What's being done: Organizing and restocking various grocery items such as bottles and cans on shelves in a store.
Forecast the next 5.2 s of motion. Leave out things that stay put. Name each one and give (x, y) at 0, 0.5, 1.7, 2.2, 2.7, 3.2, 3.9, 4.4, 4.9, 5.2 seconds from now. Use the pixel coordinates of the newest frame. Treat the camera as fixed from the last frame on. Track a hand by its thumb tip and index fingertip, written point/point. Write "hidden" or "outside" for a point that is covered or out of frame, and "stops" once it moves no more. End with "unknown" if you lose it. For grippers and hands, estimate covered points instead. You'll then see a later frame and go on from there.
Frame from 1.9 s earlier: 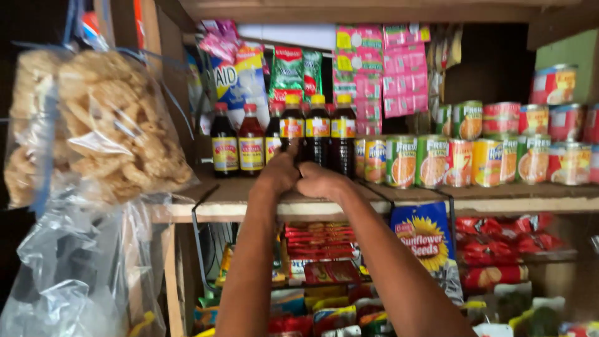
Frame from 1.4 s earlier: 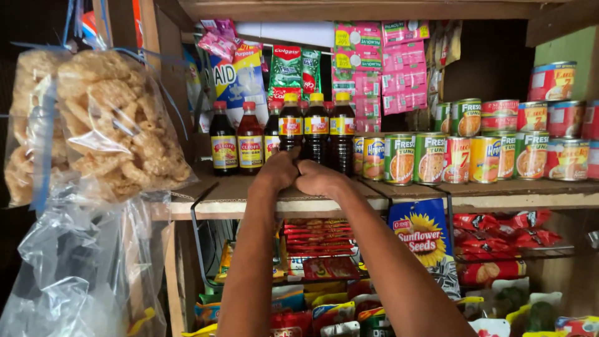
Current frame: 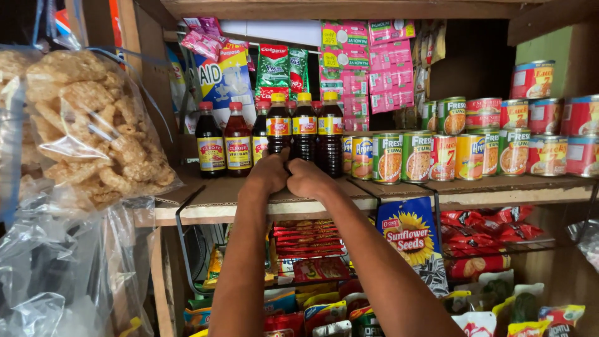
left hand: (286, 173)/(290, 151) (285, 173)/(290, 152) (334, 147)/(339, 115) (491, 252)/(503, 202) outside outside outside outside outside outside
right hand: (294, 180)/(290, 176) (295, 180)/(292, 174) (345, 166)/(342, 136) (524, 264)/(497, 226) outside outside outside outside outside outside

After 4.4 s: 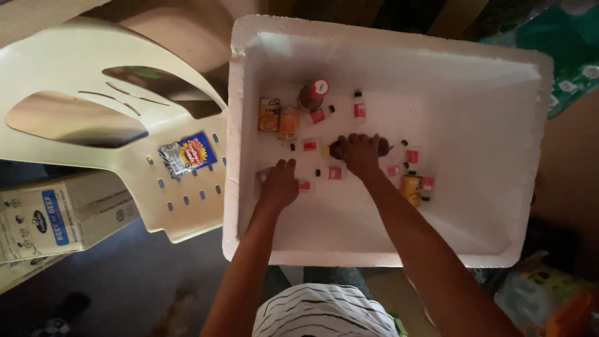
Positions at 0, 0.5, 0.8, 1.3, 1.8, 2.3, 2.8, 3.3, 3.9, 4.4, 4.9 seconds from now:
dark sauce bottle with yellow cap: (357, 148) (311, 167) (306, 175) (308, 169) (307, 161) (298, 170) (302, 162) (239, 155) hidden hidden hidden
left hand: (294, 180)/(292, 160) (315, 175)/(293, 148) (313, 172)/(303, 164) (318, 173)/(309, 157) (313, 168)/(310, 154) (300, 177)/(292, 145) (304, 161)/(304, 143) unknown
right hand: (346, 152)/(342, 136) (314, 153)/(311, 135) (310, 151)/(306, 157) (316, 143)/(306, 145) (323, 136)/(312, 131) (314, 151)/(303, 140) (314, 155)/(303, 136) unknown

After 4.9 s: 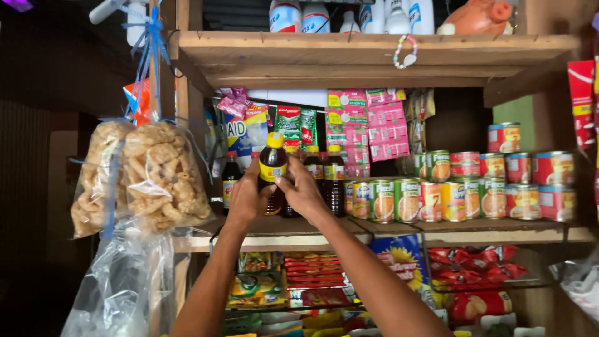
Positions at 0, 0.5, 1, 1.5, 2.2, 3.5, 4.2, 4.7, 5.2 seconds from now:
left hand: (275, 188)/(263, 156) (269, 191)/(253, 166) (271, 205)/(256, 174) (270, 207)/(262, 179) (274, 210)/(254, 181) (278, 213)/(253, 180) stops
right hand: (275, 179)/(280, 153) (271, 182)/(277, 159) (277, 189)/(282, 168) (279, 199)/(280, 183) (276, 198)/(275, 187) (275, 201)/(274, 198) (275, 202)/(274, 201) (272, 198)/(271, 199) (277, 199)/(275, 199)

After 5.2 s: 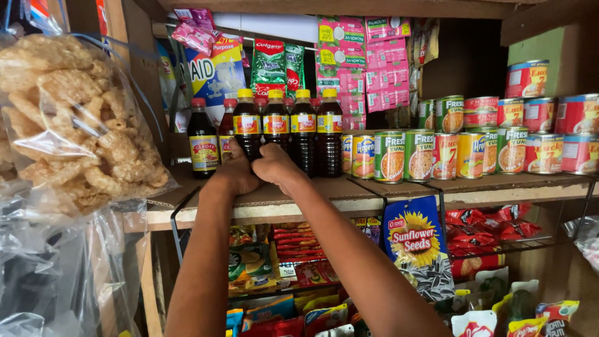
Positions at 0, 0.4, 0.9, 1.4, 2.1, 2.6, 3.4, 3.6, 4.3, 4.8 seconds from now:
left hand: (262, 180)/(227, 139) (258, 180)/(231, 141) (255, 180)/(231, 140) (257, 180)/(231, 139) (259, 179)/(261, 133) (262, 176)/(262, 138) (270, 178)/(270, 140) (269, 177)/(271, 140) (361, 170)/(357, 120) (582, 270)/(587, 228)
right hand: (259, 166)/(256, 165) (262, 169)/(258, 170) (260, 170)/(257, 170) (256, 170)/(254, 167) (271, 157)/(270, 119) (271, 168)/(264, 132) (293, 173)/(305, 138) (290, 176)/(305, 141) (365, 152)/(360, 115) outside/(590, 216)

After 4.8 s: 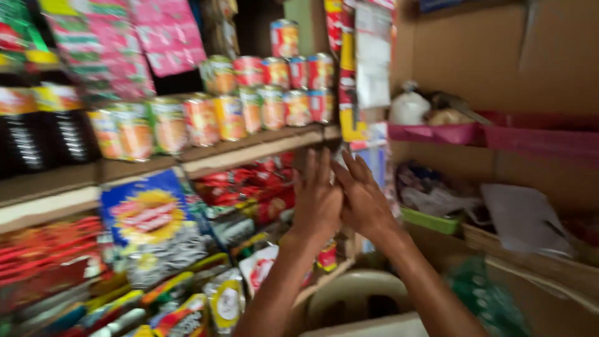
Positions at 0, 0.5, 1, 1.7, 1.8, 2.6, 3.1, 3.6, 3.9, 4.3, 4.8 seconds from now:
left hand: (332, 204)/(333, 170) outside outside outside outside outside outside outside outside outside outside
right hand: (344, 201)/(333, 161) outside outside outside outside outside outside outside outside outside outside

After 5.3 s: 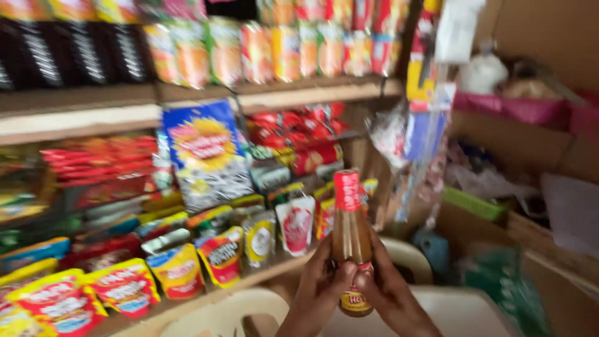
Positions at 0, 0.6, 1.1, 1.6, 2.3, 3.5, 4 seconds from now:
brown sauce bottle with red cap: (353, 246) (193, 98) outside outside outside outside outside
left hand: (351, 265)/(344, 231) (208, 159)/(155, 74) outside outside outside outside outside
right hand: (358, 275)/(369, 229) (209, 165)/(241, 91) outside outside outside outside/(1, 84) outside

